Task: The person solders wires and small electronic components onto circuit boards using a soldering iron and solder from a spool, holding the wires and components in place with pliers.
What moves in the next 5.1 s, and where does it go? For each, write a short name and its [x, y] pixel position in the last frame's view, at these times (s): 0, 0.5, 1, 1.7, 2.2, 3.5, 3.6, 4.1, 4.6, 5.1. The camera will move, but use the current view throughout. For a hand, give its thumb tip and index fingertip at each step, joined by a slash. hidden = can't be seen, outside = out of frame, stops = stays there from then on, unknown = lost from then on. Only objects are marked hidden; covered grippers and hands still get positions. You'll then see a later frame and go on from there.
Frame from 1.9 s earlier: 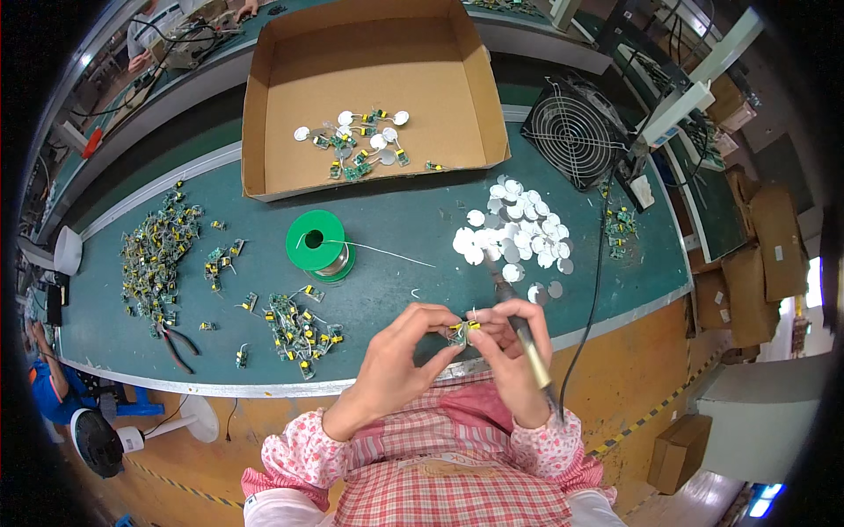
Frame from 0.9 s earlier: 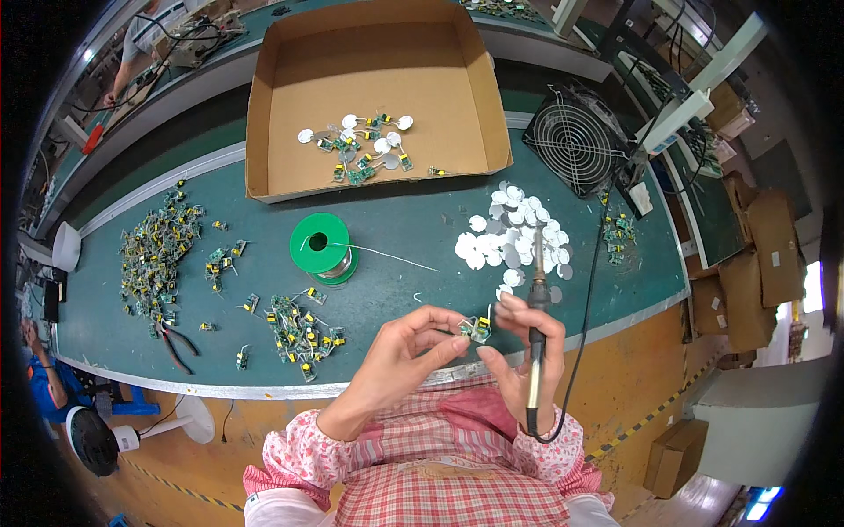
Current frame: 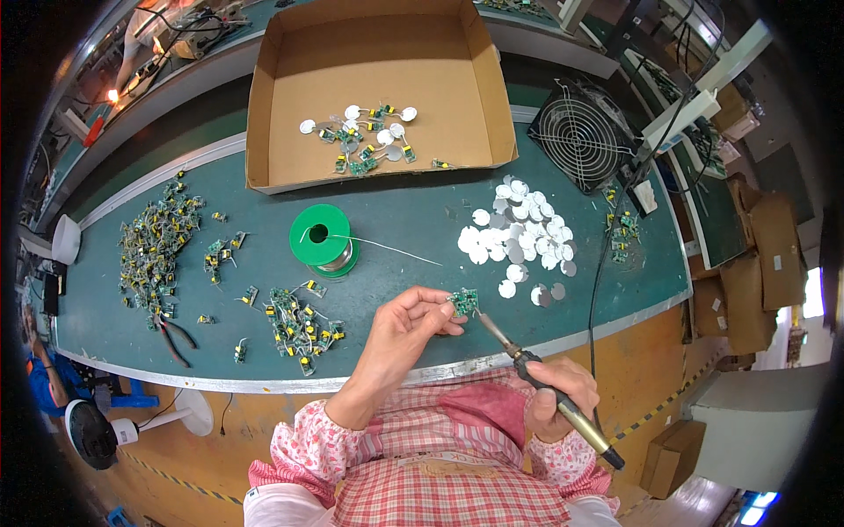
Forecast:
soldering iron: [547, 383] [536, 378] [547, 345] [527, 337] [538, 341] [547, 312] [548, 317] [549, 324] [546, 322] [552, 347]
small green circuit board with wires: [468, 302] [470, 303] [467, 303] [487, 321] [478, 325] [459, 334] [465, 335] [461, 330] [458, 324] [431, 304]
small green circuit board with wires: [458, 303] [459, 305] [392, 294] [378, 304] [378, 304] [378, 304] [378, 304] [378, 304] [378, 304] hidden
white round LED disc: hidden hidden hidden hidden hidden [495, 314] [499, 319] [500, 325] [497, 325] [459, 274]
left hand: [447, 306]/[452, 298] [448, 307]/[453, 301] [394, 308]/[387, 284] [472, 328]/[470, 313] [477, 329]/[476, 312] [469, 321]/[467, 317] [474, 325]/[472, 321] [481, 325]/[478, 323] [478, 326]/[481, 321] [442, 280]/[445, 277]
right hand: [530, 385]/[534, 363] [517, 371]/[522, 352] [526, 341]/[534, 326] [485, 336]/[509, 323] [486, 353]/[515, 340] [499, 317]/[528, 299] [502, 324]/[530, 305] [503, 331]/[530, 315] [500, 330]/[524, 311] [541, 339]/[540, 324]

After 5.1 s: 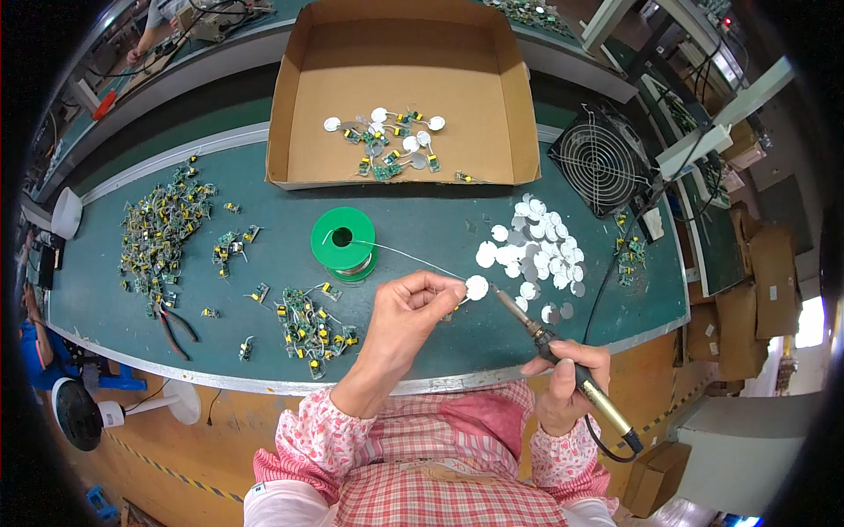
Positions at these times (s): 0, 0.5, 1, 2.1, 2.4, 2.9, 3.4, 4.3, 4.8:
soldering iron: [564, 364] [550, 355] [559, 363] [543, 356] [561, 328] [548, 357] [530, 368] [540, 357] [546, 326]
right hand: [555, 356]/[554, 341] [537, 342]/[538, 331] [555, 356]/[552, 339] [531, 344]/[533, 331] [552, 322]/[551, 307] [539, 344]/[533, 332] [513, 348]/[515, 336] [531, 342]/[527, 336] [525, 317]/[538, 299]

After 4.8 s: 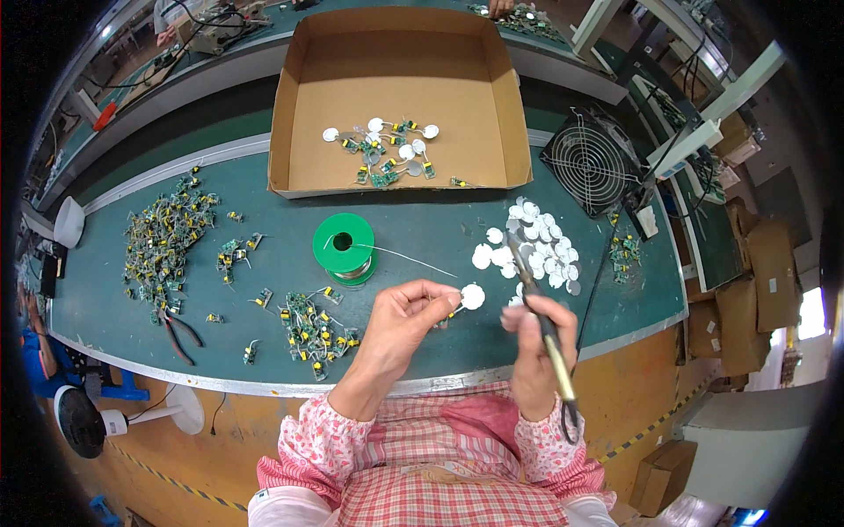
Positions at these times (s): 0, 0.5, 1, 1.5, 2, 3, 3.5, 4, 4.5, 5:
soldering iron: [542, 323] [534, 323] [538, 322] [562, 345] [537, 355] [585, 359] [549, 342] [520, 350] [523, 351] [545, 334]
small green circuit board with wires: [444, 319] [450, 324] [454, 328] [431, 306] [429, 296] [487, 188] [492, 152] stops
small green circuit board with wires: hidden [392, 312] [392, 312] hidden hidden hidden [396, 312] [477, 335] [485, 350] [491, 351]
white round LED disc: [472, 296] [490, 318] [493, 323] [471, 288] [467, 271] [518, 169] [480, 131] stops
left hand: [455, 297]/[458, 295] [478, 328]/[476, 327] [482, 333]/[479, 326] [461, 304]/[463, 299] [453, 278]/[456, 281] [502, 191]/[476, 154] [394, 325]/[386, 298] [469, 350]/[467, 318] [474, 361]/[473, 342] [483, 357]/[486, 344]
right hand: [521, 315]/[533, 297] [504, 319]/[522, 297] [508, 325]/[524, 301] [543, 331]/[553, 318] [522, 346]/[530, 333] [583, 347]/[582, 337] [538, 331]/[536, 320] [485, 339]/[501, 325] [492, 343]/[513, 327] [503, 343]/[525, 324]

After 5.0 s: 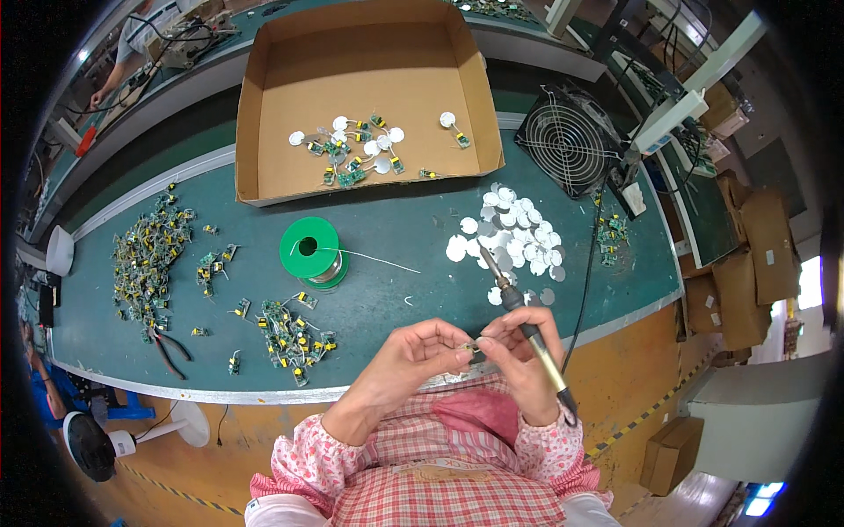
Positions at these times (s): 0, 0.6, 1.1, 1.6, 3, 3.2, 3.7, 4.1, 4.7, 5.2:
soldering iron: [527, 327] [526, 268] [531, 272] [539, 320] [512, 344] [511, 343] [535, 336] [510, 309] stops
small green circuit board with wires: [470, 348] hidden hidden [446, 323] hidden hidden hidden [443, 327] [439, 321] [435, 314]
white round LED disc: hidden hidden hidden [489, 307] [453, 273] [454, 274] [451, 277] [471, 304] [476, 307] [472, 300]
left hand: [464, 354]/[467, 340] [449, 334]/[448, 329] [454, 330]/[455, 324] [473, 315]/[470, 311] [424, 281]/[429, 277] [424, 280]/[429, 277] [423, 286]/[429, 280] [456, 323]/[454, 318] [457, 324]/[448, 318] [449, 315]/[448, 310]
right hand: [483, 338]/[505, 317] [501, 270]/[515, 255] [521, 266]/[526, 255] [503, 315]/[520, 307] [492, 334]/[500, 321] [491, 333]/[498, 321] [499, 330]/[507, 315] [477, 308]/[490, 288] [481, 310]/[493, 289] [481, 305]/[491, 277]

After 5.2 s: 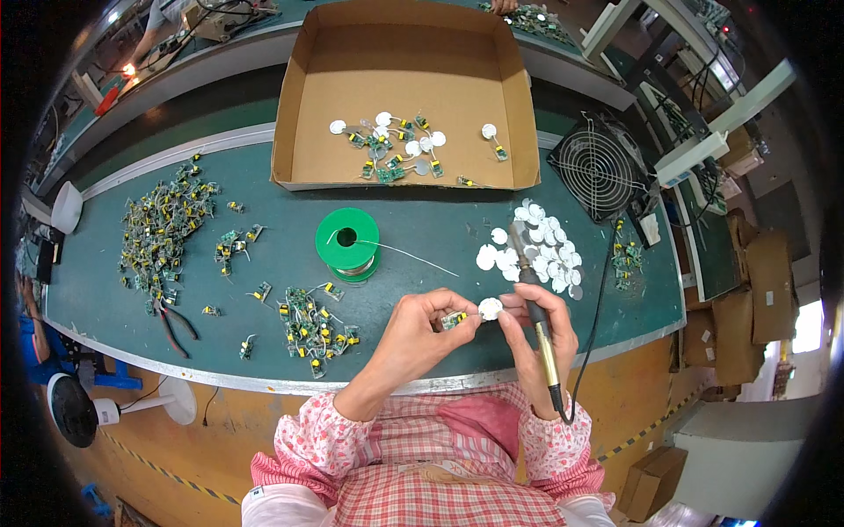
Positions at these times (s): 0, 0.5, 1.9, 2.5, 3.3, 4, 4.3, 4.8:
soldering iron: [537, 314] [541, 359] [570, 352] [515, 350] [535, 280] [549, 332] [547, 334] [540, 334]
small green circuit board with wires: [454, 319] [432, 290] [427, 172] stops
small green circuit board with wires: hidden hidden hidden [462, 332] [446, 322] [463, 338] [463, 336] [455, 334]
white round LED disc: [491, 308] [468, 270] [444, 149] stops
left hand: [472, 321]/[471, 316] [456, 282]/[457, 282] [375, 308]/[369, 280] [456, 347]/[456, 321] [461, 326]/[459, 314] [488, 328]/[483, 326] [487, 332]/[490, 321] [482, 327]/[487, 321]
right hand: [506, 313]/[520, 287] [534, 350]/[534, 339] [564, 336]/[560, 330] [480, 338]/[495, 327] [523, 279]/[528, 269] [515, 323]/[527, 318] [514, 324]/[525, 321] [508, 324]/[514, 320]

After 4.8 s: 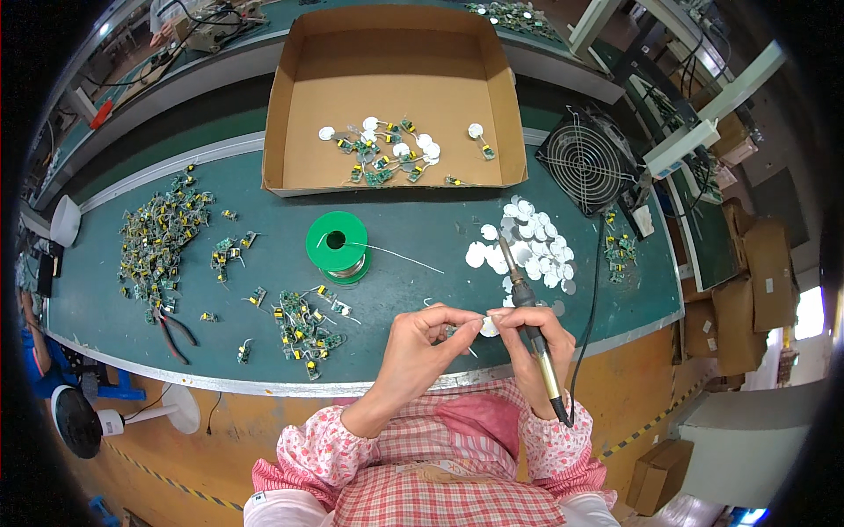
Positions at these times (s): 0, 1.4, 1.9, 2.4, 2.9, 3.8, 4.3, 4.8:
soldering iron: [533, 329] [506, 362] [523, 315] [528, 321] [526, 328] [537, 324] [523, 355] [545, 352]
small green circuit board with wires: [448, 332] [412, 296] [443, 326] [451, 329] [449, 335] [430, 304] [415, 279] [413, 292]
white round LED disc: [489, 325] [456, 281] [483, 309] [489, 321] [488, 330] [466, 295] [450, 262] [449, 275]
left hand: [475, 324]/[479, 318] [441, 279]/[445, 277] [468, 314]/[472, 313] [472, 334]/[472, 333] [469, 340]/[465, 338] [452, 307]/[451, 304] [441, 277]/[443, 277] [441, 293]/[443, 293]
right hand: [500, 321]/[506, 316] [491, 349]/[489, 332] [481, 314]/[509, 283] [493, 320]/[508, 298] [490, 329]/[504, 308] [509, 320]/[519, 301] [518, 345]/[513, 337] [537, 343]/[529, 335]

